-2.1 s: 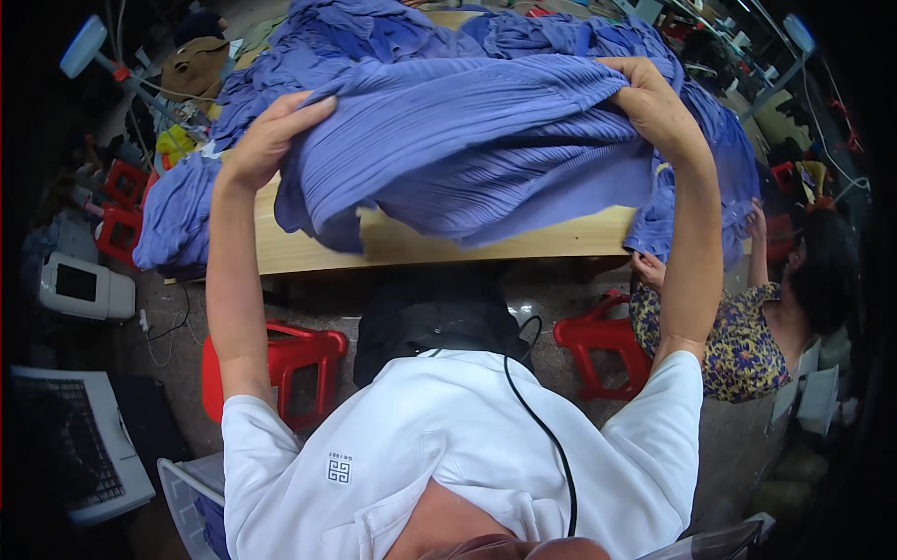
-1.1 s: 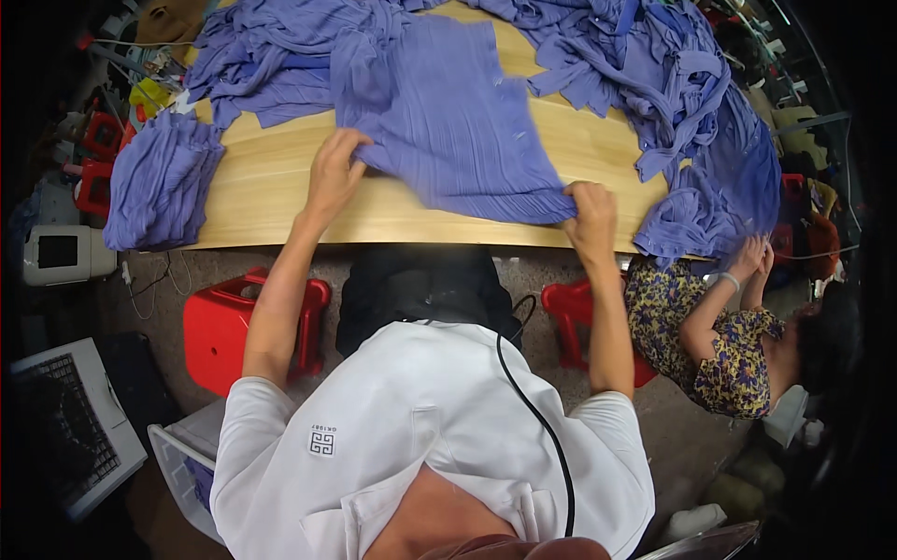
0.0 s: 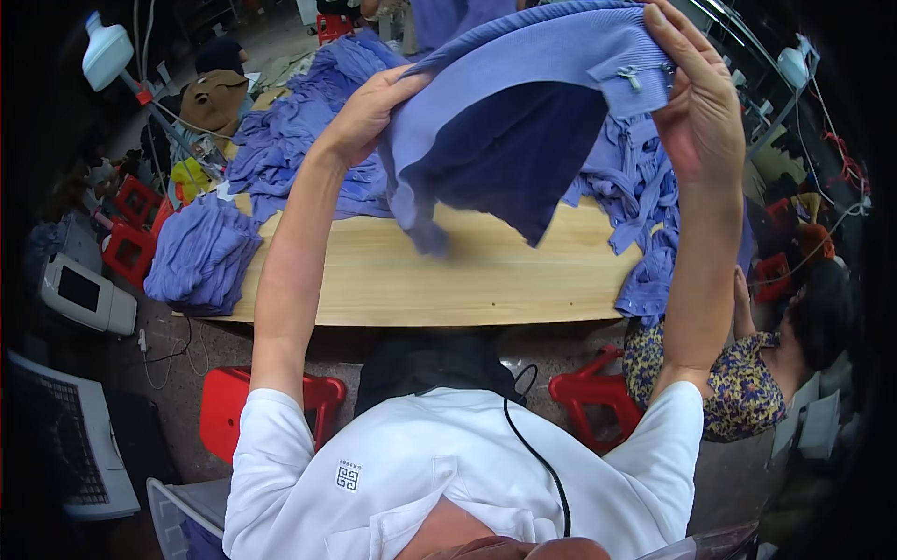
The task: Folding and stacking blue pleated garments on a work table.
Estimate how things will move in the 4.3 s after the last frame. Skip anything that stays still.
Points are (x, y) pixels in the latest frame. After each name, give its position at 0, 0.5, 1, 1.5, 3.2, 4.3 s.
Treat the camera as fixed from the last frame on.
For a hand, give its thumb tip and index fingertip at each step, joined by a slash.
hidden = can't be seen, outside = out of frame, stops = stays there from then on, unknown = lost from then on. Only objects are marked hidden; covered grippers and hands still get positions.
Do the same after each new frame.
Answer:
blue pleated top with metal clasps: (512, 126) (448, 144) (411, 223) (343, 185) (451, 232) (466, 259)
left hand: (430, 77)/(450, 79) (390, 192)/(390, 160) (302, 214)/(314, 215) (222, 183)/(219, 180) (517, 133)/(536, 105) (392, 347)/(395, 328)
right hand: (657, 14)/outside outside (407, 79)/outside outside (465, 304)/(478, 287) (592, 292)/(587, 283)

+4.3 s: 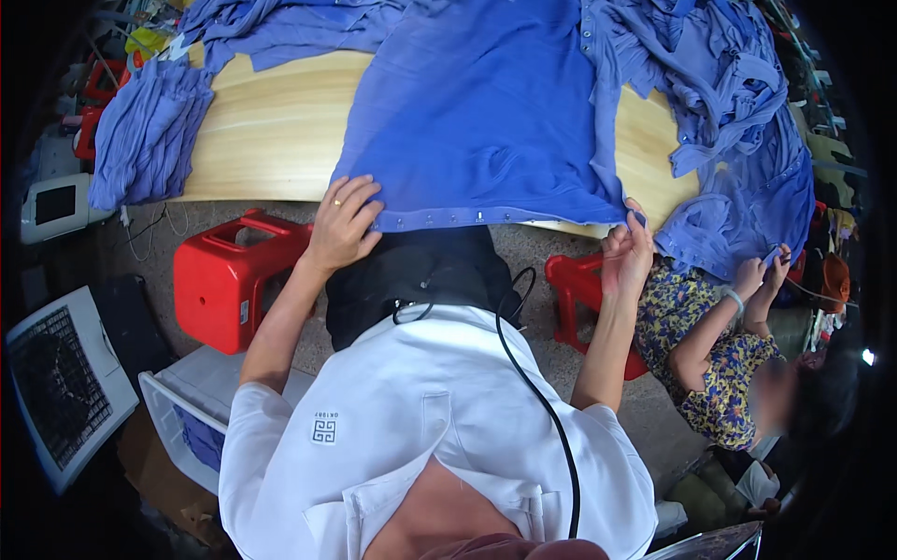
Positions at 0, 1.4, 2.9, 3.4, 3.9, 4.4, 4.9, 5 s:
blue pleated top with metal clasps: (484, 126) (514, 98) (496, 111) (513, 120) (523, 121) (517, 127) (501, 122) (498, 130)
left hand: (373, 226)/(378, 205) (385, 70)/(379, 61) (384, 69)/(379, 66) (572, 59)/(588, 44) (598, 53)/(607, 48) (568, 11)/(576, 8) (392, 71)/(398, 67) (384, 91)/(391, 84)
right hand: (633, 214)/(629, 198) (660, 155)/(654, 151) (625, 122)/(630, 108) (602, 122)/(611, 104) (618, 127)/(630, 123) (672, 155)/(676, 165) (659, 158)/(657, 162) (653, 163)/(658, 159)

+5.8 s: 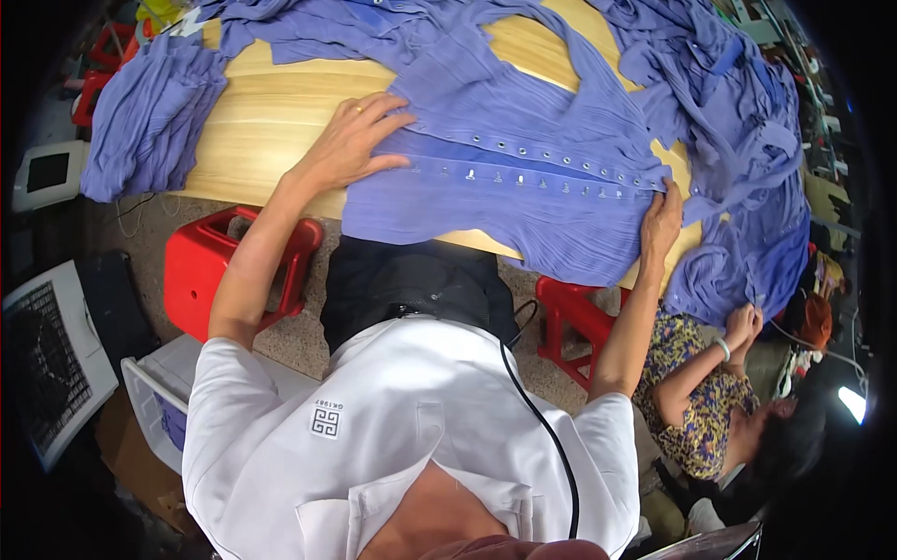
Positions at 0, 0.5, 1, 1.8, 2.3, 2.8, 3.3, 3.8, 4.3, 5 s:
blue pleated top with metal clasps: (512, 165) (504, 161) (461, 154) (482, 169) (473, 167) (483, 163) (477, 164) (473, 154) (493, 174) (473, 162)
crumpled blue pleated garment: (334, 25) (334, 25) (334, 25) (348, 14) (385, 2) stops
left hand: (403, 152)/(410, 119) (394, 166)/(399, 114) (367, 162)/(365, 113) (409, 193)/(407, 170) (383, 184)/(379, 142) (362, 149)/(373, 129) (354, 142)/(365, 129) (366, 121)/(368, 114) (367, 146)/(369, 140) (362, 139)/(364, 132)
right hand: (660, 193)/(667, 179) (535, 222)/(580, 183) (513, 219)/(554, 176) (413, 35)/(407, 30) (470, 117)/(482, 75) (407, 185)/(392, 163) (362, 180)/(352, 161) (379, 163)/(363, 148) (372, 172)/(361, 158) (377, 142)/(374, 138)

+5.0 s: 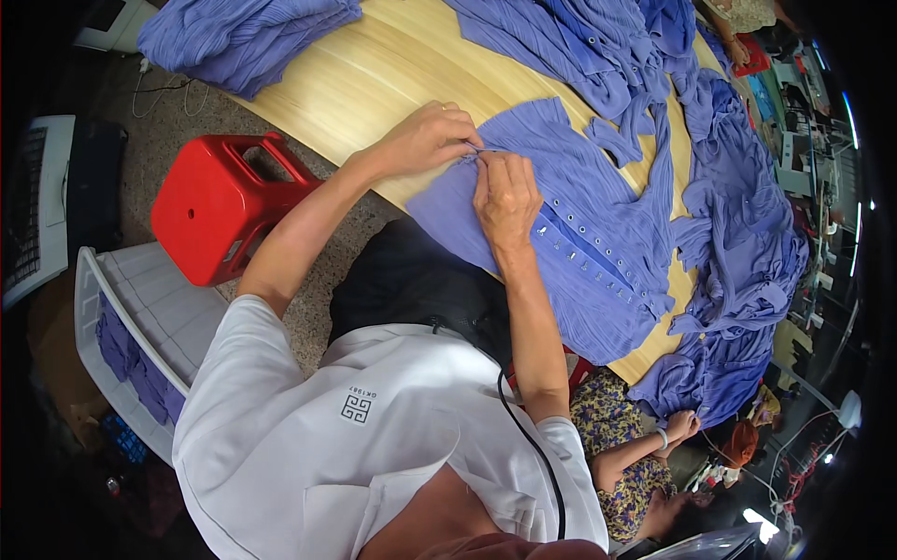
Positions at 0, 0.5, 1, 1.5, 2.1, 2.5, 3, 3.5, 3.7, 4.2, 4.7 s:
left hand: (468, 151)/(474, 146) (468, 153)/(478, 149) (463, 163)/(474, 158) (481, 157)/(493, 147) (480, 161)/(493, 155) (482, 159)/(494, 153) (481, 186)/(493, 173) (495, 173)/(509, 164) (498, 175)/(510, 170) stops
right hand: (483, 163)/(485, 158) (485, 159)/(488, 156) (482, 192)/(490, 174) (488, 181)/(492, 168) (494, 177)/(500, 170) (502, 173)/(504, 165) (506, 208)/(516, 193) (506, 197)/(506, 181) (513, 191)/(514, 178) (500, 193)/(505, 185) (499, 196)/(505, 180)

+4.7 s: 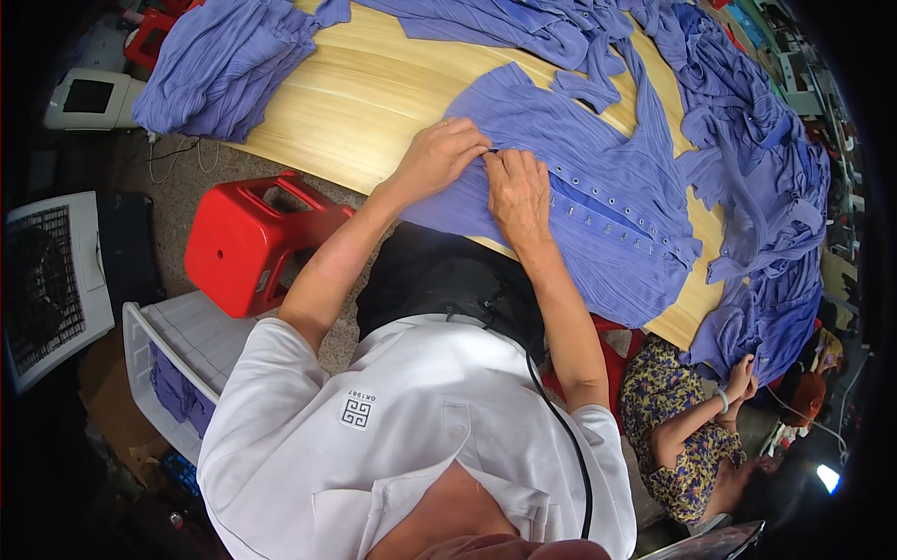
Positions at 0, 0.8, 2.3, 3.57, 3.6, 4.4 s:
left hand: (482, 150)/(484, 146) (482, 179)/(484, 165) (502, 167)/(517, 155) (515, 173)/(521, 164) (515, 171)/(522, 163) (515, 162)/(521, 151)
right hand: (487, 174)/(487, 157) (506, 188)/(511, 171) (521, 172)/(520, 164) (522, 192)/(524, 175) stops

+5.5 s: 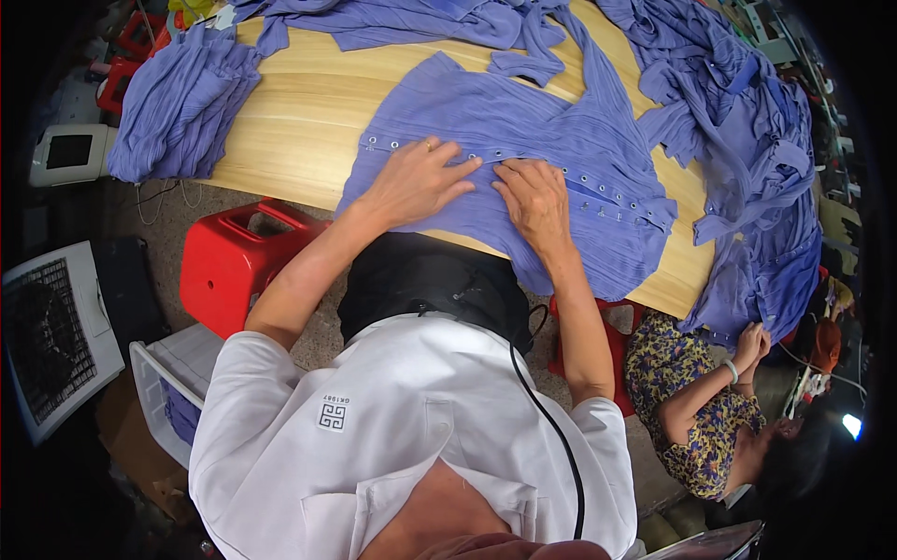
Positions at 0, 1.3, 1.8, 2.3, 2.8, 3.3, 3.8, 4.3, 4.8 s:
left hand: (469, 185)/(481, 164) (492, 157)/(498, 152) (491, 156)/(497, 150) (485, 184)/(505, 163) (510, 175)/(517, 165) (508, 164)/(511, 162) (519, 195)/(525, 177) (533, 173)/(535, 168) (536, 203)/(543, 191)
right hand: (499, 184)/(502, 173) (509, 166)/(509, 159) (509, 162)/(509, 158) (516, 181)/(515, 173) (524, 186)/(522, 176) (525, 172)/(526, 167) (540, 197)/(541, 190) (547, 185)/(550, 181) (554, 206)/(556, 196)

